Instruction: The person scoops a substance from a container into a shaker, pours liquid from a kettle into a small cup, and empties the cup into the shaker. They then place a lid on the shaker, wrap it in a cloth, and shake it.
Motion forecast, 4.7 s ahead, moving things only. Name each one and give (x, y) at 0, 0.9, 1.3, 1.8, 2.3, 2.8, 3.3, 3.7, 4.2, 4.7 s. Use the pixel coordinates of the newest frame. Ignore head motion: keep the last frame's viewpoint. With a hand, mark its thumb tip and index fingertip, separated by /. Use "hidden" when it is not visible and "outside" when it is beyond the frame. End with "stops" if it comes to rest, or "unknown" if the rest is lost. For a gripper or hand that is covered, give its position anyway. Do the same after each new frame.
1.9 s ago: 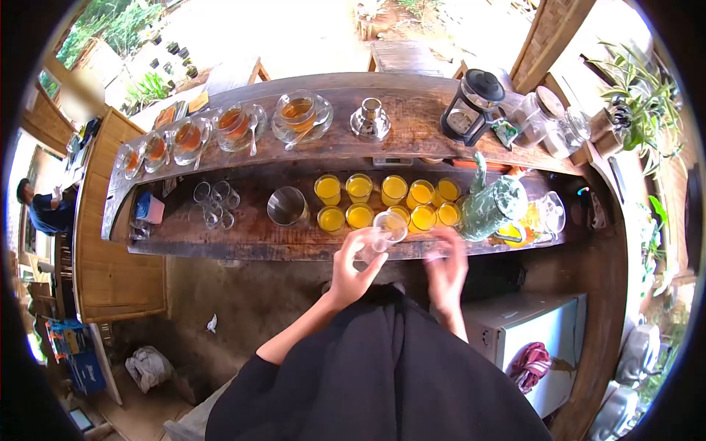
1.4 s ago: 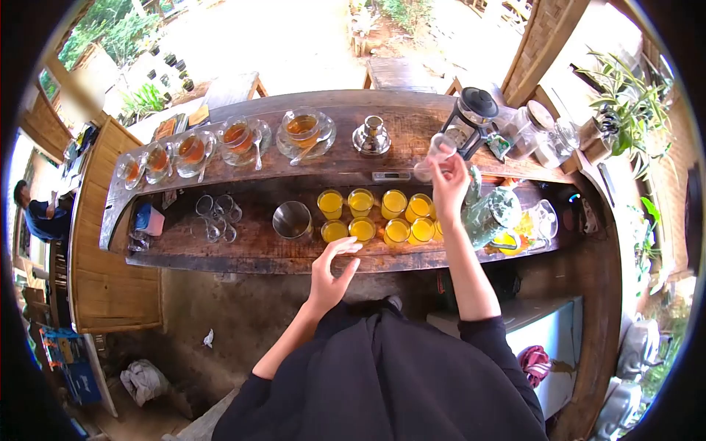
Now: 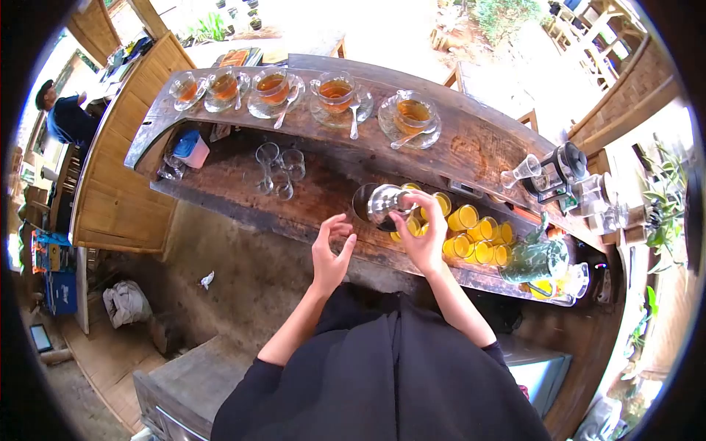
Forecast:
steel shaker body: (365, 203) (373, 203) (371, 208) (369, 207) (369, 207) (370, 207) (386, 245) (477, 381) (504, 413) (533, 405)
steel shaker lid: (389, 204) hidden hidden hidden hidden (380, 192) (380, 240) (482, 379) (511, 410) (536, 406)
maroon striped cloth: (514, 402) (514, 402) (514, 402) (514, 402) (514, 402) (514, 402) (514, 402) (514, 402) (513, 407) (523, 418)
left hand: (354, 236)/(345, 216) (383, 211)/(381, 174) (384, 210)/(383, 180) (385, 208)/(383, 176) (386, 208)/(383, 174) (379, 229)/(377, 183) (391, 267)/(396, 228) (470, 398)/(497, 377) (496, 421)/(521, 411) (527, 411)/(545, 408)
right hand: (394, 216)/(409, 198) (344, 165)/(354, 152) (340, 160)/(352, 154) (338, 163)/(351, 158) (339, 162)/(354, 158) (378, 170)/(384, 167) (452, 305)/(458, 302) (484, 385)/(489, 383) (501, 416)/(514, 422) (524, 436)/(526, 438)

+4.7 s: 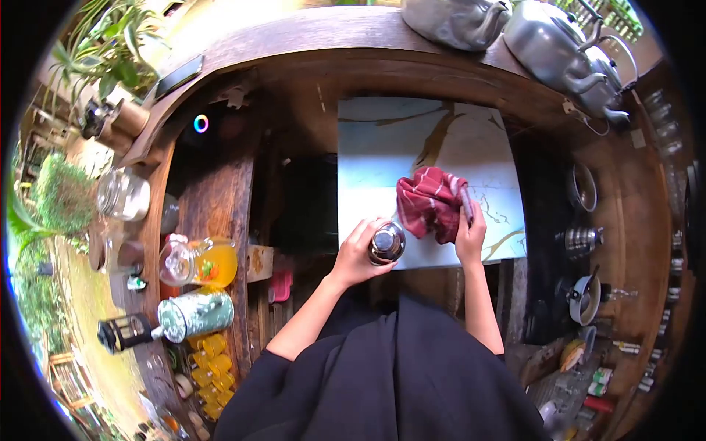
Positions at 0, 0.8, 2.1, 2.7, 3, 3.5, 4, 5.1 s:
steel shaker body: (383, 249) (386, 239) (387, 242) (389, 231) (380, 250) (378, 239) (387, 239) (390, 240)
steel shaker lid: (385, 241) (386, 231) (390, 235) (393, 220) (384, 245) (383, 232) (391, 234) (394, 236)
maroon striped cloth: (431, 203) (416, 197) (395, 193) stops
left hand: (393, 260)/(389, 222) (370, 206)/(364, 169) (368, 214)/(371, 201) (362, 216)/(375, 203) (358, 229)/(367, 214) (360, 250)/(376, 206) (365, 251)/(380, 210) (382, 259)/(388, 212)
right hand: (462, 208)/(468, 198) (406, 180)/(406, 177) (410, 220)/(408, 205) (421, 222)/(410, 205) (392, 254)/(399, 227) (387, 254)/(399, 215) (407, 256)/(411, 215) (374, 257)/(405, 209)

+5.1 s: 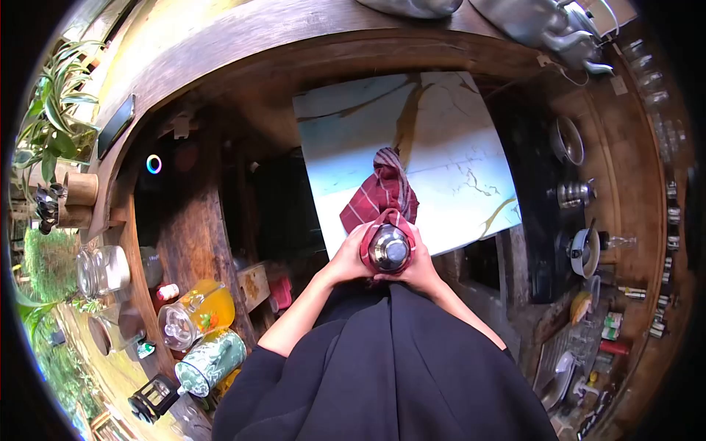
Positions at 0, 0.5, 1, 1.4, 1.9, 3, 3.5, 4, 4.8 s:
steel shaker body: (388, 255) (389, 255) (395, 235) (409, 236) (432, 224) (389, 320) (337, 436) outside outside
steel shaker lid: (392, 250) (393, 252) (401, 227) (417, 224) (467, 203) (404, 298) (330, 431) outside outside
maroon striped cloth: (382, 196) (381, 198) (379, 187) (372, 185) (381, 192) (381, 192) (381, 192) (381, 192) hidden
left hand: (384, 272)/(380, 222) (379, 254)/(380, 230) (387, 241)/(381, 214) (387, 246)/(381, 210) (396, 243)/(395, 227) (365, 320)/(372, 313) (328, 428)/(324, 411) outside outside
right hand: (376, 278)/(398, 219) (385, 260)/(393, 229) (392, 248)/(411, 206) (403, 248)/(430, 209) (452, 229)/(474, 205) (413, 344)/(433, 338) outside outside outside

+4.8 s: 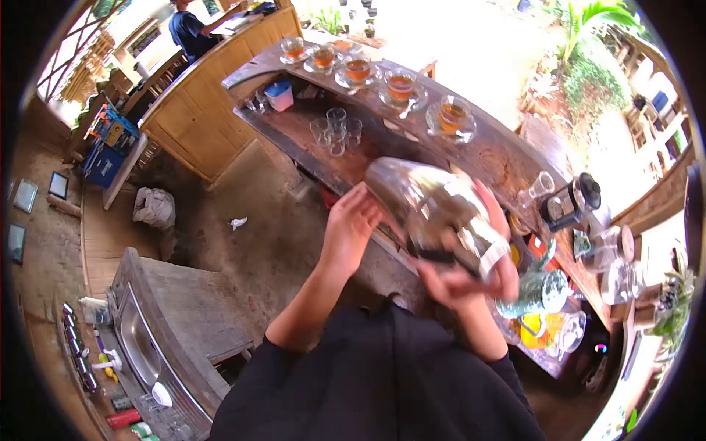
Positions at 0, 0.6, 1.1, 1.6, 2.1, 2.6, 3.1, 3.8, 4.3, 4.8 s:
steel shaker body: (410, 201) (414, 184) (272, 132) (189, 123) (177, 111) (219, 71) (243, 54) (233, 46) (228, 49) (238, 43)
steel shaker lid: (469, 239) (491, 234) (328, 151) (217, 123) (204, 103) (248, 70) (273, 60) (261, 44) (250, 53) (261, 46)
left hand: (360, 192)/(377, 182) (332, 180)/(352, 159) (231, 148)/(253, 125) (161, 145)/(177, 124) (157, 130)/(171, 114) (190, 94)/(206, 77) (207, 70)/(224, 57) (204, 65)/(222, 51) (202, 69)/(222, 55) (201, 63)/(221, 46)
right hand: (422, 273)/(484, 207) (430, 238)/(480, 182) (283, 188)/(314, 123) (207, 170)/(236, 119) (194, 126)/(217, 99) (242, 110)/(268, 70) (247, 62)/(289, 44) (240, 61)/(279, 34) (240, 69)/(257, 30) (239, 60)/(278, 25)

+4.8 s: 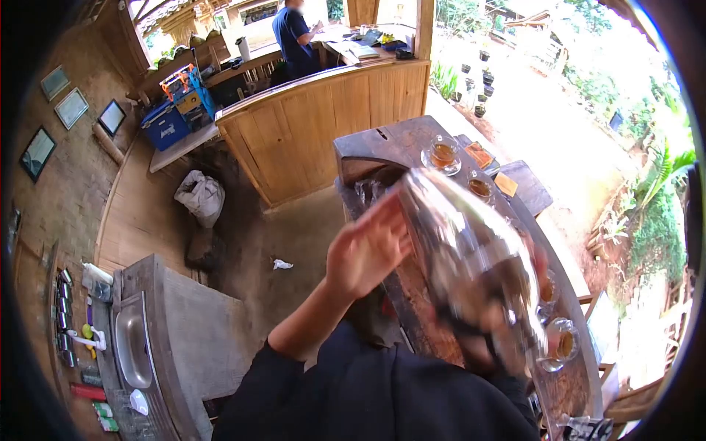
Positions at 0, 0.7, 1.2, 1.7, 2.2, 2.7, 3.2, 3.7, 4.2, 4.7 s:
steel shaker body: (455, 237) (443, 201) (458, 198) (479, 233) (491, 264) (486, 271) (459, 241) (432, 207) (406, 207) (420, 213)
steel shaker lid: (503, 318) (497, 283) (511, 275) (519, 347) (524, 376) (534, 370) (523, 321) (516, 199) (491, 207) (496, 221)
left hand: (362, 214)/(404, 186) (368, 196)/(405, 163) (395, 196)/(421, 164) (382, 207)/(419, 166) (398, 220)/(429, 181) (395, 236)/(419, 187) (385, 234)/(403, 186) (400, 240)/(367, 194) (360, 221)/(370, 206) (379, 222)/(388, 212)
right hand: (453, 306)/(531, 259) (456, 293)/(532, 251) (455, 280)/(517, 256) (543, 316)/(527, 249) (491, 326)/(541, 254) (480, 314)/(549, 258) (449, 281)/(537, 258) (497, 213)/(506, 192) (446, 243)/(501, 204) (441, 246)/(540, 232)

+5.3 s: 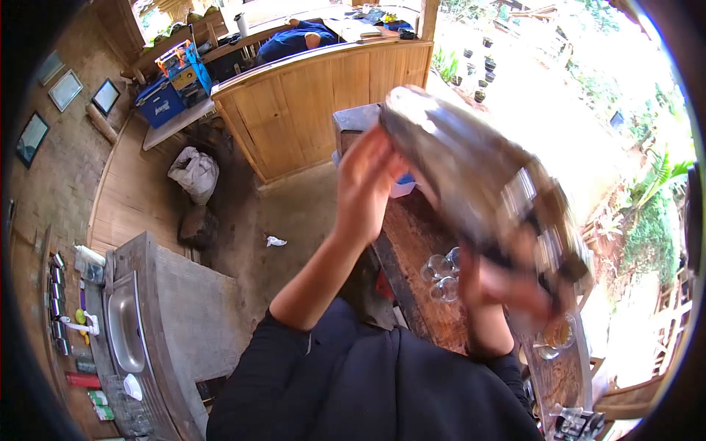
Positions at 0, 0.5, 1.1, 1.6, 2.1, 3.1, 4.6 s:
steel shaker body: (458, 162) (479, 201) (472, 182) (463, 204) (458, 211) (427, 183) (324, 141)
steel shaker lid: (541, 243) (525, 317) (532, 289) (511, 306) (516, 308) (496, 243) (400, 144)
left hand: (395, 158)/(403, 127) (407, 156)/(422, 129) (394, 154)/(408, 127) (354, 149)/(390, 132) (336, 159)/(392, 139) (355, 167)/(397, 146) (276, 160)/(301, 141)
right hand: (474, 241)/(561, 233) (457, 262)/(534, 234) (454, 279)/(519, 206) (440, 256)/(523, 207) (509, 236)/(480, 205) (474, 282)/(516, 217) (344, 196)/(445, 144)

